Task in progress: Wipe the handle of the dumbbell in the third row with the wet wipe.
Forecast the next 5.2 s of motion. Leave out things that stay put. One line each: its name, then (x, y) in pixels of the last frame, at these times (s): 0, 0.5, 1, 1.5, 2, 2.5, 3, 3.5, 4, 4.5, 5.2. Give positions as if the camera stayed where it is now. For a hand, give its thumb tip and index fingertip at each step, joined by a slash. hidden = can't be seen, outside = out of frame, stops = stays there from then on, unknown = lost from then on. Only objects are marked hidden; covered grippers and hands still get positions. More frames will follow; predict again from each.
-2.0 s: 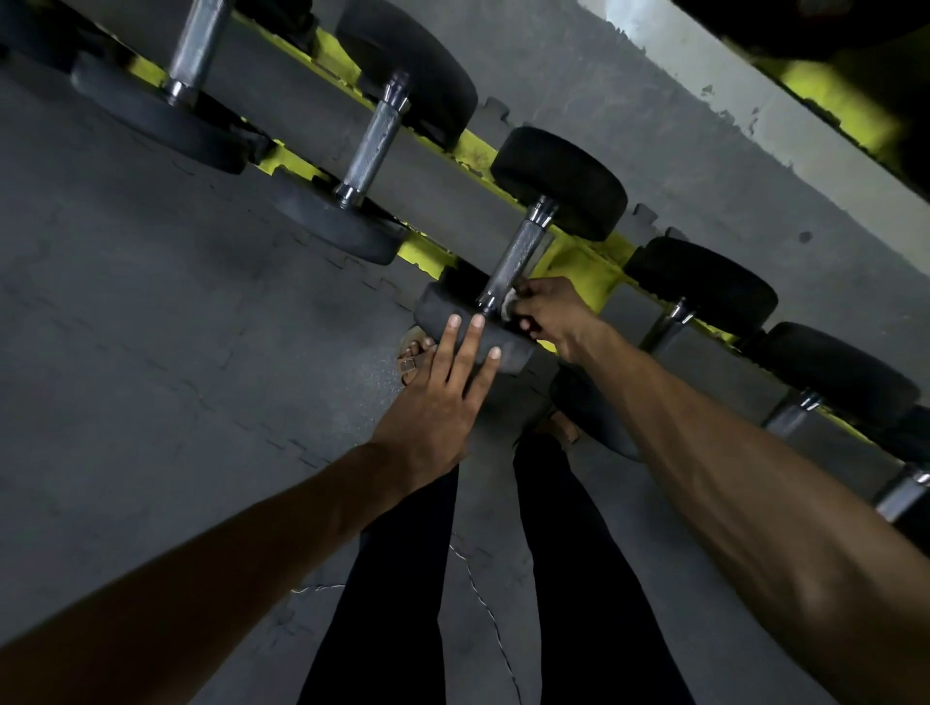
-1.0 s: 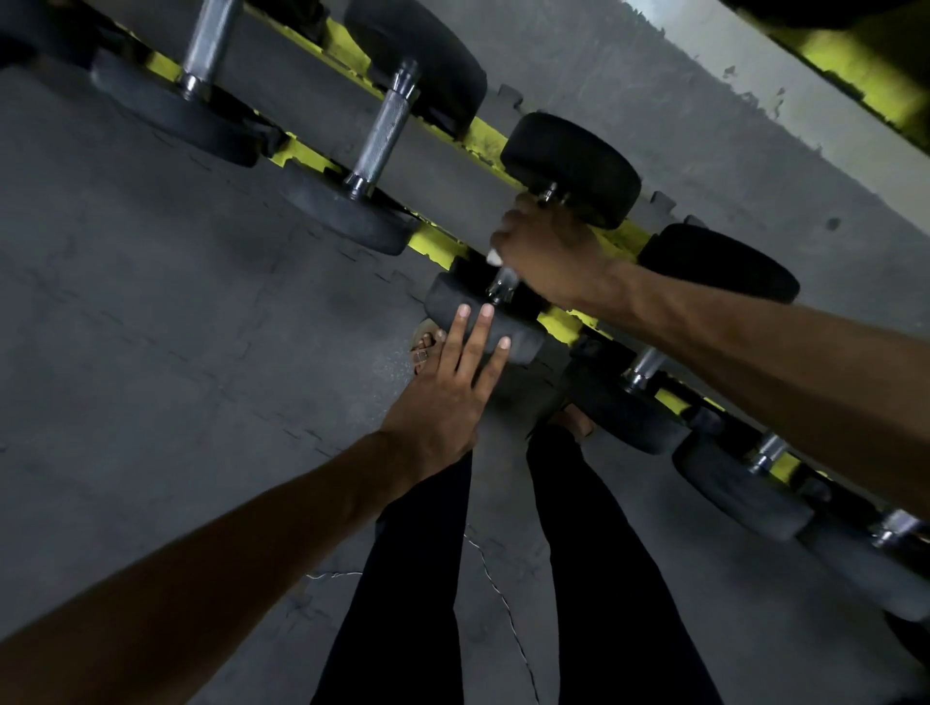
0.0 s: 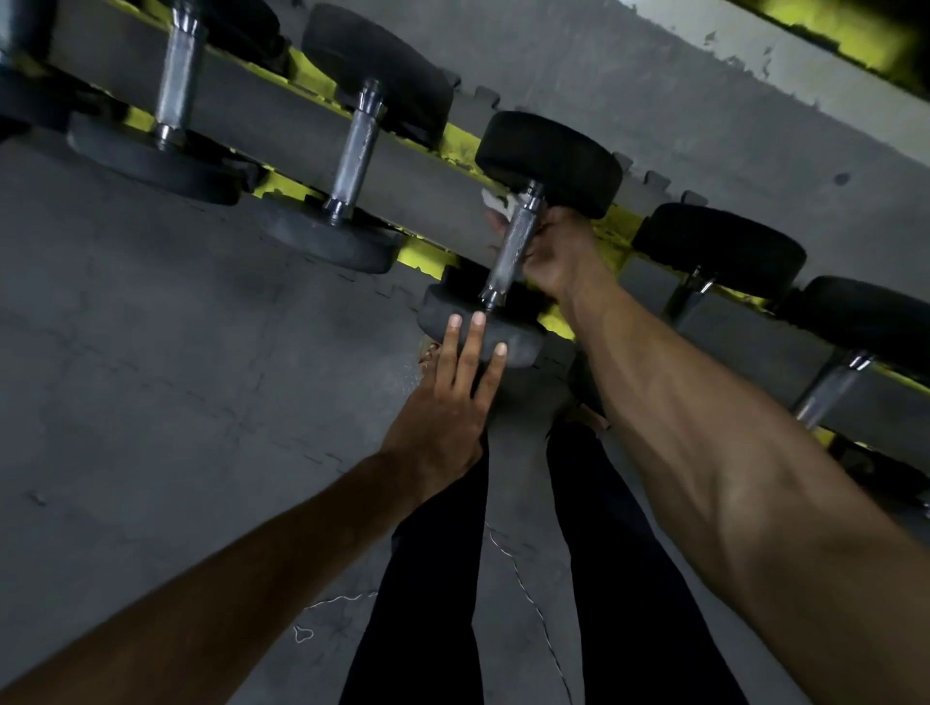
white wet wipe: (498, 202) (553, 266) (658, 358) (655, 355) (658, 366) (660, 377) (673, 364) (696, 314) (667, 299) (659, 309) (672, 342)
left hand: (480, 421)/(493, 336) (498, 420)/(522, 342) (619, 479)/(671, 408) (618, 475)/(679, 408) (608, 482)/(671, 411) (611, 489)/(666, 421) (619, 495)/(670, 420) stops
right hand: (535, 217)/(517, 198) (568, 272)/(566, 266) (663, 365)/(656, 360) (675, 353)/(660, 341) (665, 374)/(657, 375) (660, 377)/(665, 378) (662, 372)/(672, 365) (682, 327)/(690, 324) (696, 317)/(681, 301) (683, 323)/(659, 312) (672, 338)/(666, 341)

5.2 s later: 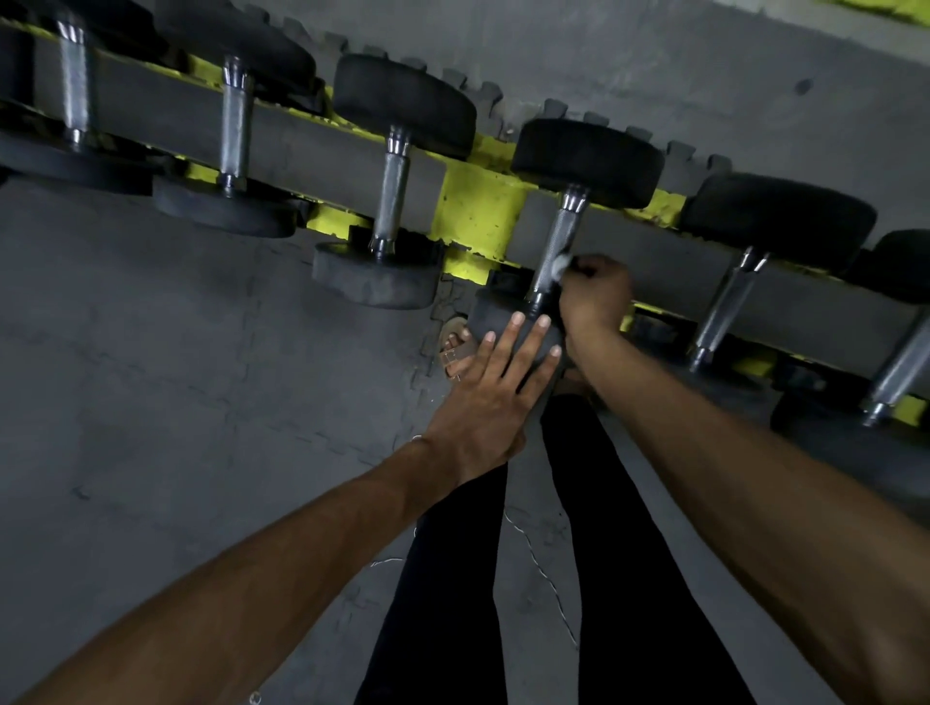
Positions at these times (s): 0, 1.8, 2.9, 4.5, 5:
white wet wipe: (561, 267) hidden (549, 213) (534, 256) (540, 271)
right hand: (560, 263)/(555, 267) (526, 288)/(531, 293) (573, 238)/(550, 214) (553, 244)/(545, 237) unknown

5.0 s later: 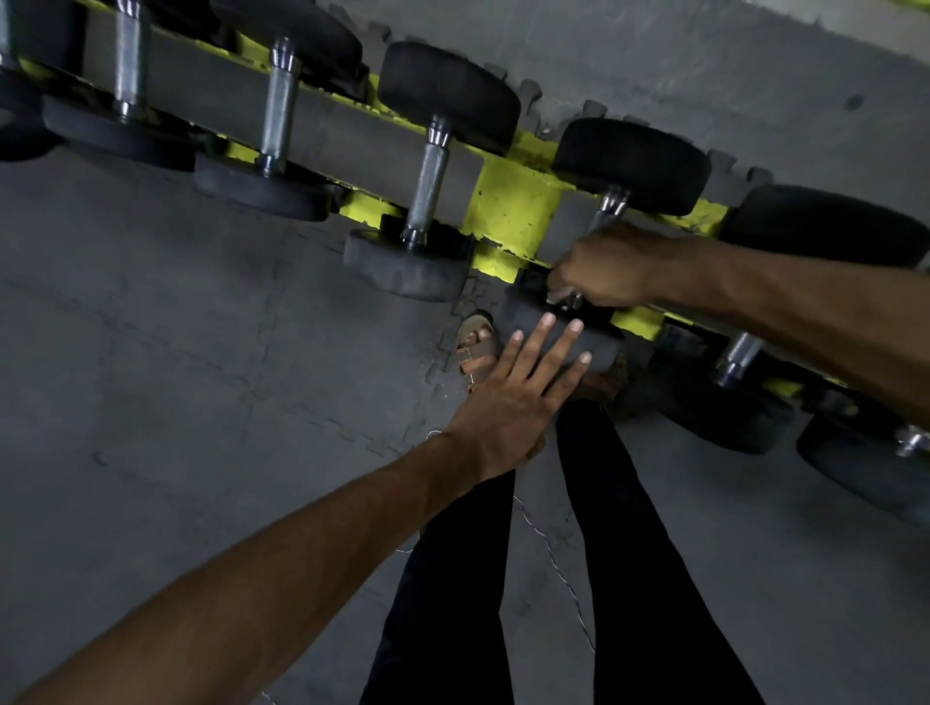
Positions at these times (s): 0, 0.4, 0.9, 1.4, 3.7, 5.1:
white wet wipe: (571, 272) (575, 285) (579, 299) (584, 206) (544, 289) (613, 220)

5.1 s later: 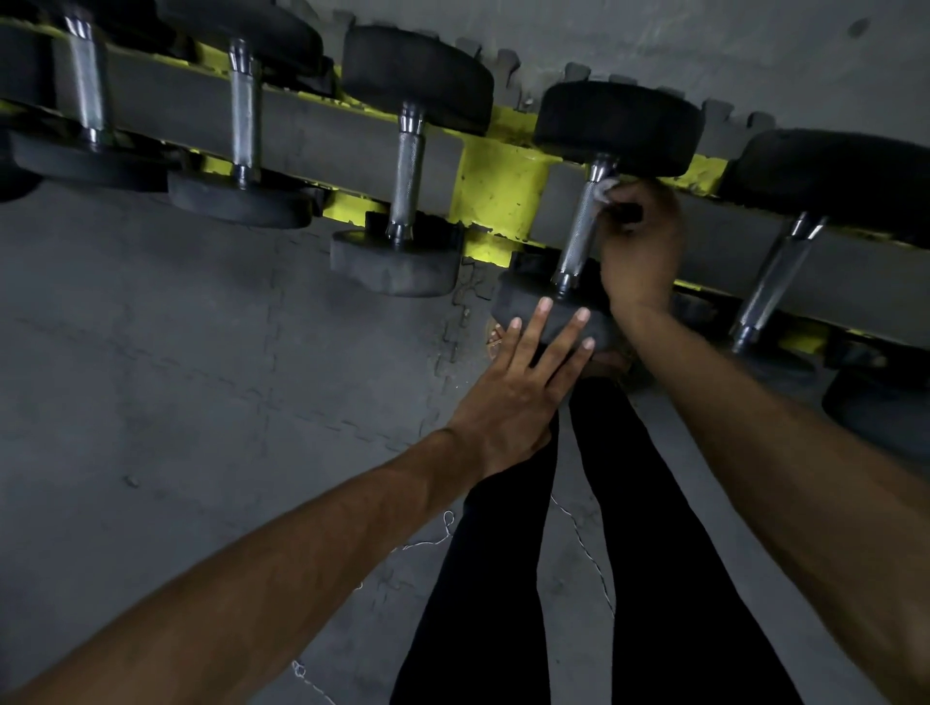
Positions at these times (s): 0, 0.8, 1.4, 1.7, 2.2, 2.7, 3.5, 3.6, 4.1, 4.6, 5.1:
white wet wipe: (604, 190) (563, 247) (563, 267) (564, 277) (554, 269) (606, 236) (565, 217) (570, 206) (560, 259) (544, 281) (586, 281)
right hand: (606, 207)/(603, 206) (579, 236)/(577, 227) (561, 270)/(556, 278) (564, 287)/(568, 277) (583, 284)/(567, 275) (591, 241)/(588, 222) (600, 223)/(582, 190) (611, 214)/(593, 181) (592, 247)/(576, 235) (559, 271)/(556, 279) (581, 287)/(584, 280)

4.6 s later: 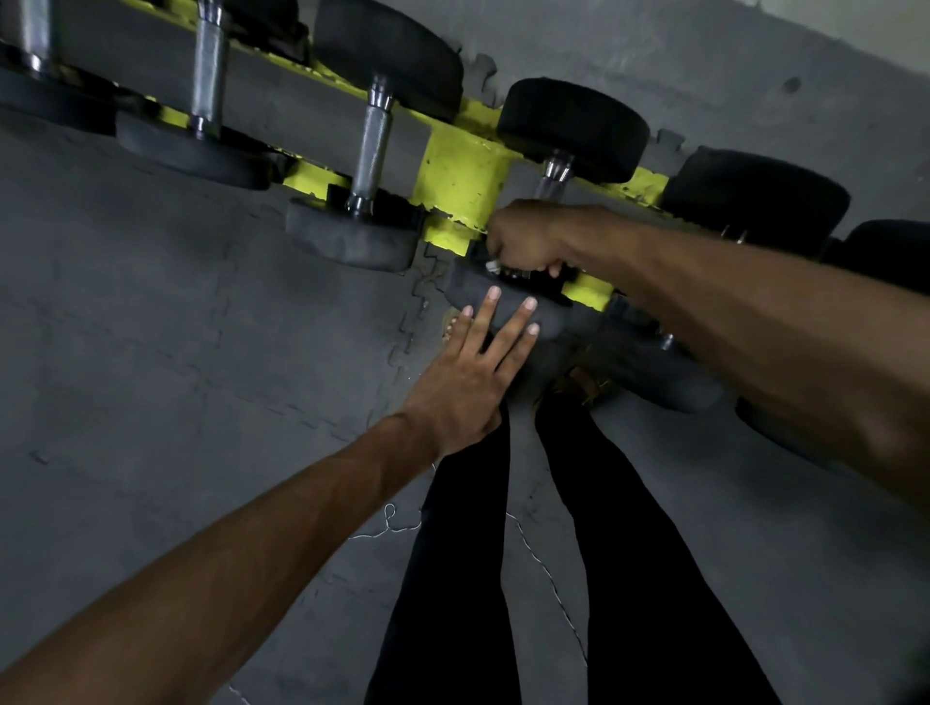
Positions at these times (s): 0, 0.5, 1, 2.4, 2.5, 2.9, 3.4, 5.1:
white wet wipe: (496, 267) (536, 273) (532, 168) (540, 272) (599, 281) (702, 274) hidden (639, 327)
left hand: (496, 400)/(526, 318) (492, 399)/(525, 319) (491, 401)/(526, 319) (537, 396)/(565, 324) (575, 410)/(605, 338) (626, 449)/(681, 377) (633, 493)/(674, 376) (636, 493)/(673, 376)
right hand: (510, 258)/(507, 267) (531, 278)/(534, 272) (557, 182)/(531, 169) (544, 273)/(537, 273) (605, 281)/(594, 277) (707, 274)/(705, 272) (680, 343)/(674, 345) (674, 333)/(674, 331)

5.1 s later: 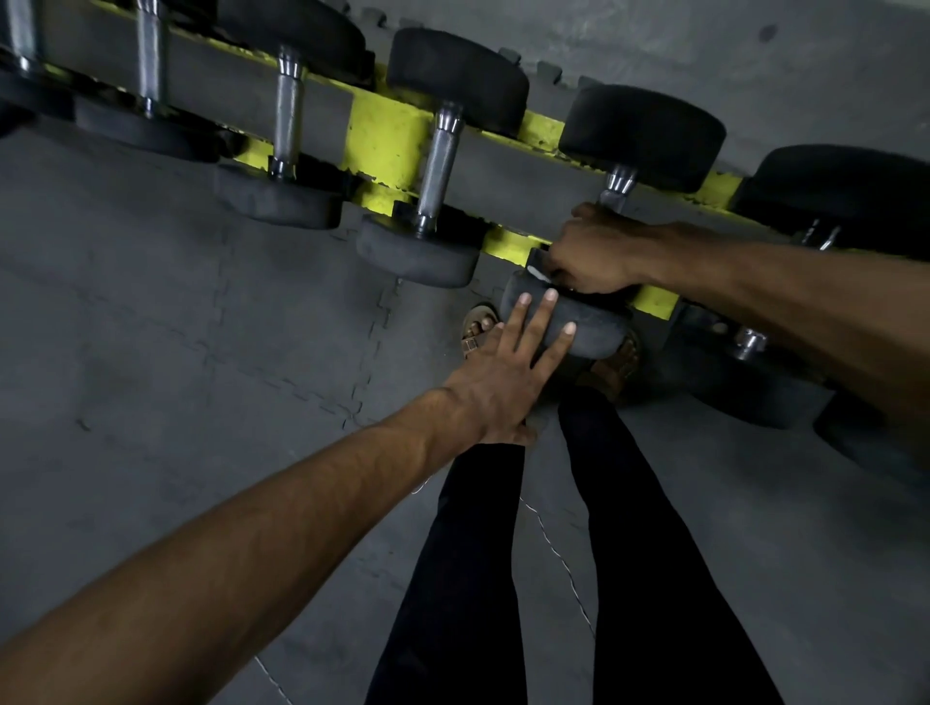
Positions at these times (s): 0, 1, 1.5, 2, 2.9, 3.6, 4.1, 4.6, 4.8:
white wet wipe: (539, 273) (613, 268) (637, 189) (635, 202) (621, 208) (602, 201) (583, 207) (566, 213) (538, 278)
right hand: (572, 277)/(575, 277) (593, 284)/(595, 278) (624, 210)/(611, 191) (631, 202)/(629, 194) (632, 213)/(621, 216) (638, 211)/(603, 181) unknown

